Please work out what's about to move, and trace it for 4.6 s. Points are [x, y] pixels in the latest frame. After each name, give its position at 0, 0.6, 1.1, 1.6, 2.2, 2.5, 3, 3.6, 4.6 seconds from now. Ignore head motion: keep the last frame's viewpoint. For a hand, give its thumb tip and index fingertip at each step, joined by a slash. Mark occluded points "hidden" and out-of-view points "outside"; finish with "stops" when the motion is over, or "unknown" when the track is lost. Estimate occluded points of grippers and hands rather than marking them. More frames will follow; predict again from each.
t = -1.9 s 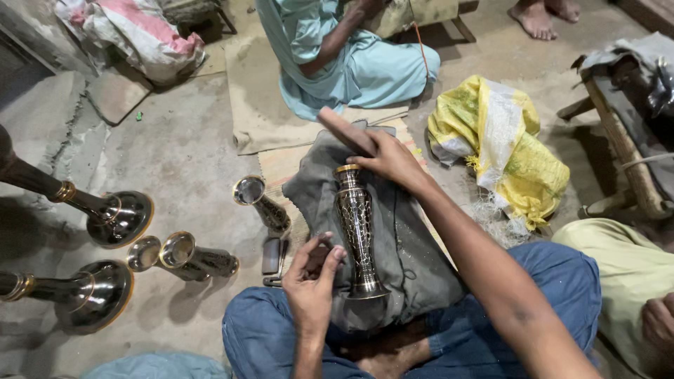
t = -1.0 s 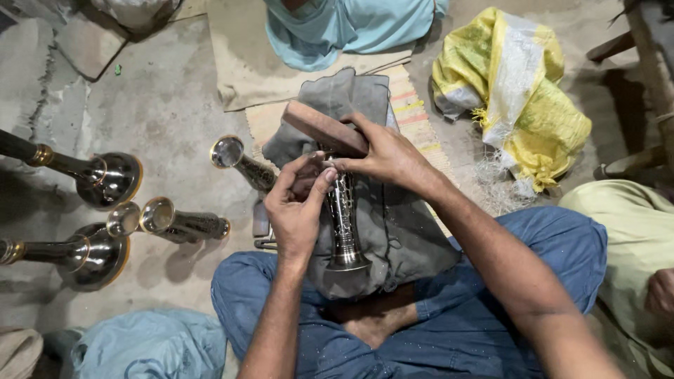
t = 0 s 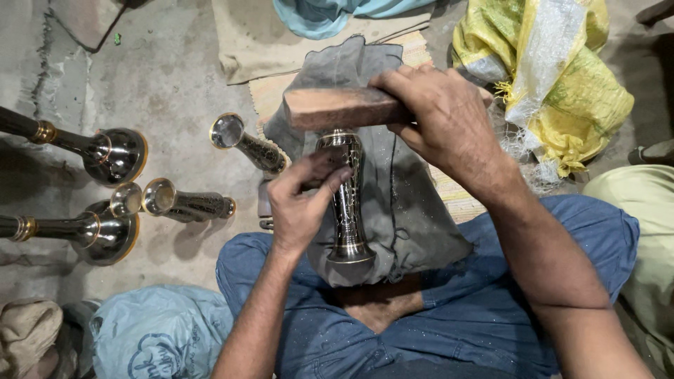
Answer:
wooden mallet stick: [381, 106] [403, 98] [410, 95] [405, 128] [403, 128] [387, 124] [366, 123] [378, 112] [388, 103]
small metal chisel: [340, 160] [340, 158] [341, 159] [337, 165] [337, 167] [330, 165] [302, 168] [334, 170] [335, 165]
left hand: [344, 174]/[331, 152] [347, 175]/[336, 147] [346, 174]/[336, 147] [348, 174]/[339, 162] [347, 176]/[341, 159] [333, 180]/[326, 153] [305, 169]/[287, 148] [346, 178]/[329, 159] [346, 177]/[328, 156]
right hand: [394, 123]/[382, 86] [390, 118]/[407, 105] [400, 124]/[409, 105] [408, 135]/[411, 109] [404, 133]/[412, 110] [392, 143]/[396, 106] [350, 164]/[357, 94] [378, 128]/[373, 90] [392, 124]/[396, 90]

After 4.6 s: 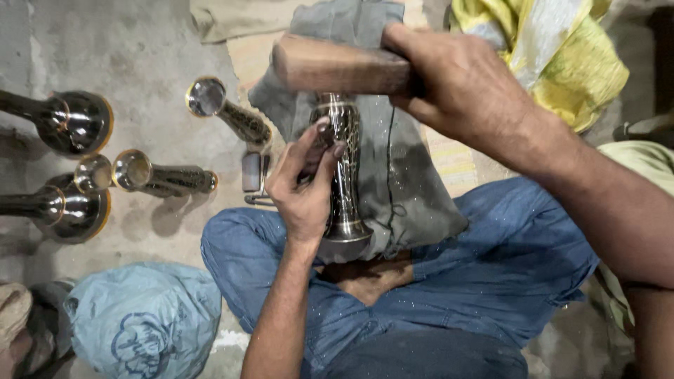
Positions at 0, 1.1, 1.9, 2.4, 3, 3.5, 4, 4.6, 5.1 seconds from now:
wooden mallet stick: [384, 72] [400, 93] [388, 100] [400, 83] [361, 93] [326, 96] [371, 74] [373, 76] [381, 76]
small metal chisel: [325, 138] [327, 149] [331, 142] [334, 137] [307, 142] [314, 160] [321, 156] stops
left hand: [337, 151]/[318, 128] [344, 150]/[330, 132] [332, 151]/[324, 135] [336, 153]/[328, 122] [312, 152]/[298, 128] [323, 166]/[310, 145] [337, 164]/[314, 141] [339, 167]/[320, 146] [339, 162]/[317, 140]
right hand: [389, 95]/[394, 57] [398, 89]/[395, 69] [390, 110]/[382, 72] [388, 97]/[394, 81] [341, 131]/[360, 66] [310, 133]/[336, 73] [369, 86]/[372, 67] [370, 90]/[373, 69] [379, 79]/[377, 63]

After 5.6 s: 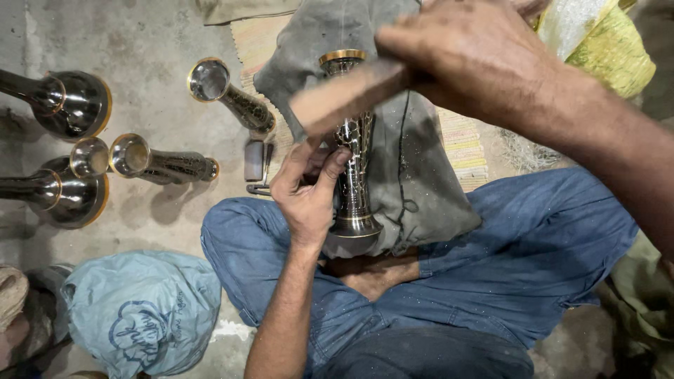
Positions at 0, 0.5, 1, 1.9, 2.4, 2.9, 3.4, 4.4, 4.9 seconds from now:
wooden mallet stick: [398, 72] [391, 57] [406, 81] [403, 96] [409, 96] [422, 67] [424, 92] [374, 68] [418, 87]
small metal chisel: [329, 145] [332, 142] [334, 143] [339, 145] [340, 146] [340, 147] [335, 153] [349, 143] [342, 147]
left hand: [344, 154]/[323, 130] [344, 156]/[325, 133] [347, 162]/[328, 135] [349, 164]/[335, 138] [349, 164]/[342, 141] [349, 162]/[333, 135] [350, 162]/[338, 142] [356, 163]/[343, 134] [345, 167]/[333, 140]
right hand: [399, 80]/[401, 58] [405, 79]/[405, 50] [403, 89]/[393, 56] [411, 119]/[407, 83] [413, 110]/[409, 79] [399, 75]/[404, 37] [423, 102]/[418, 63] [361, 124]/[351, 50] [403, 80]/[411, 55]

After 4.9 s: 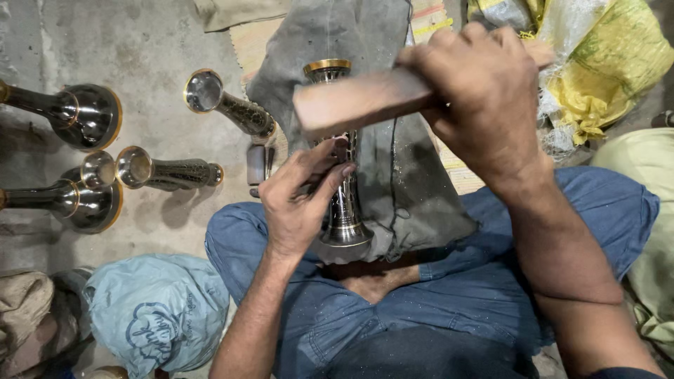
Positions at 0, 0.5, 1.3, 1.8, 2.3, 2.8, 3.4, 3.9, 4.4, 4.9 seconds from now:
wooden mallet stick: [413, 87] [411, 108] [404, 89] [402, 115] [404, 109] [407, 106] [407, 114] [406, 109] [464, 56] [411, 83]
right hand: [398, 80]/[404, 56] [418, 119]/[411, 83] [389, 121]/[405, 98] [412, 126]/[407, 100] [417, 109]/[406, 84] [394, 114]/[403, 87] [416, 121]/[408, 93] [394, 123]/[406, 94] [403, 91]/[422, 86] [396, 118]/[405, 92]

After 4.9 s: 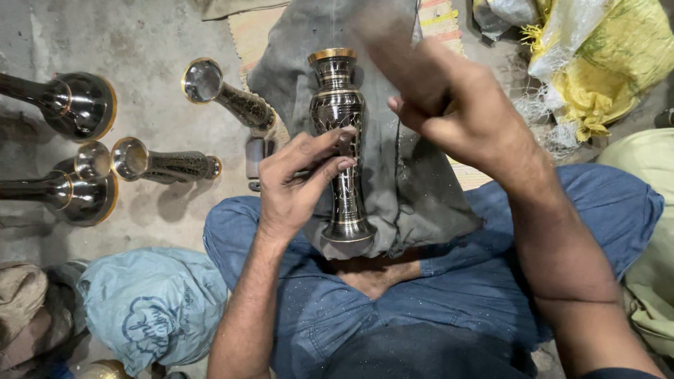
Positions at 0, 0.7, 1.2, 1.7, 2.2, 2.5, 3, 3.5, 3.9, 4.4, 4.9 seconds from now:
wooden mallet stick: [416, 76] [402, 108] [365, 80] [397, 95] [419, 86] [403, 87] [406, 84] [411, 76] [413, 88] [418, 81] [426, 93]
small metal chisel: [344, 143] [337, 144] [332, 144] [333, 151] [335, 143] [337, 138] [337, 136] [336, 137] [337, 138] [339, 135] [342, 133]
left hand: [345, 165]/[341, 134] [345, 164]/[341, 143] [342, 159]/[328, 134] [340, 156]/[326, 139] [344, 156]/[331, 140] [345, 158]/[329, 131] [342, 156]/[327, 128] [339, 156]/[328, 131] [346, 158]/[331, 128] [345, 155]/[331, 126] [344, 156]/[337, 136]
right hand: [399, 111]/[409, 84] [413, 118]/[408, 86] [355, 131]/[353, 46] [410, 114]/[391, 60] [421, 80]/[403, 53] [404, 94]/[418, 69] [410, 101]/[418, 64] [405, 103]/[422, 65] [421, 101]/[423, 63] [416, 89]/[420, 51] [429, 100]/[431, 70]

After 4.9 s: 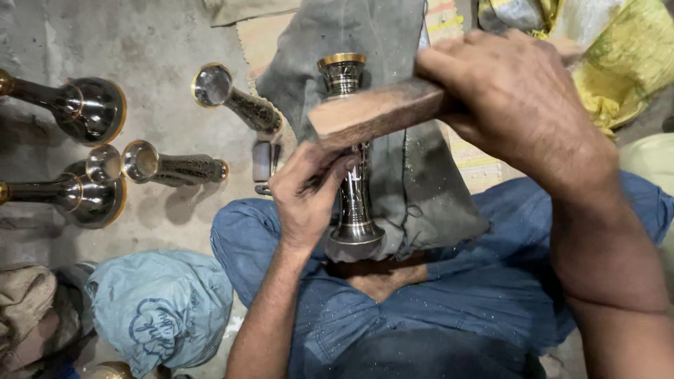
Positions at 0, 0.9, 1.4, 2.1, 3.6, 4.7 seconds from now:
wooden mallet stick: [432, 97] [414, 80] [477, 52] [442, 70] [408, 80] [411, 0]
small metal chisel: [349, 136] [356, 132] [359, 129] [358, 130] [314, 101] [338, 92]
left hand: [350, 159]/[343, 139] [356, 154]/[344, 123] [359, 151]/[352, 117] [357, 151]/[352, 118] [326, 114]/[306, 87] [351, 104]/[330, 79]
right hand: [435, 103]/[437, 74] [408, 90]/[427, 59] [429, 73]/[443, 73] [417, 89]/[440, 64] [425, 101]/[430, 71] outside

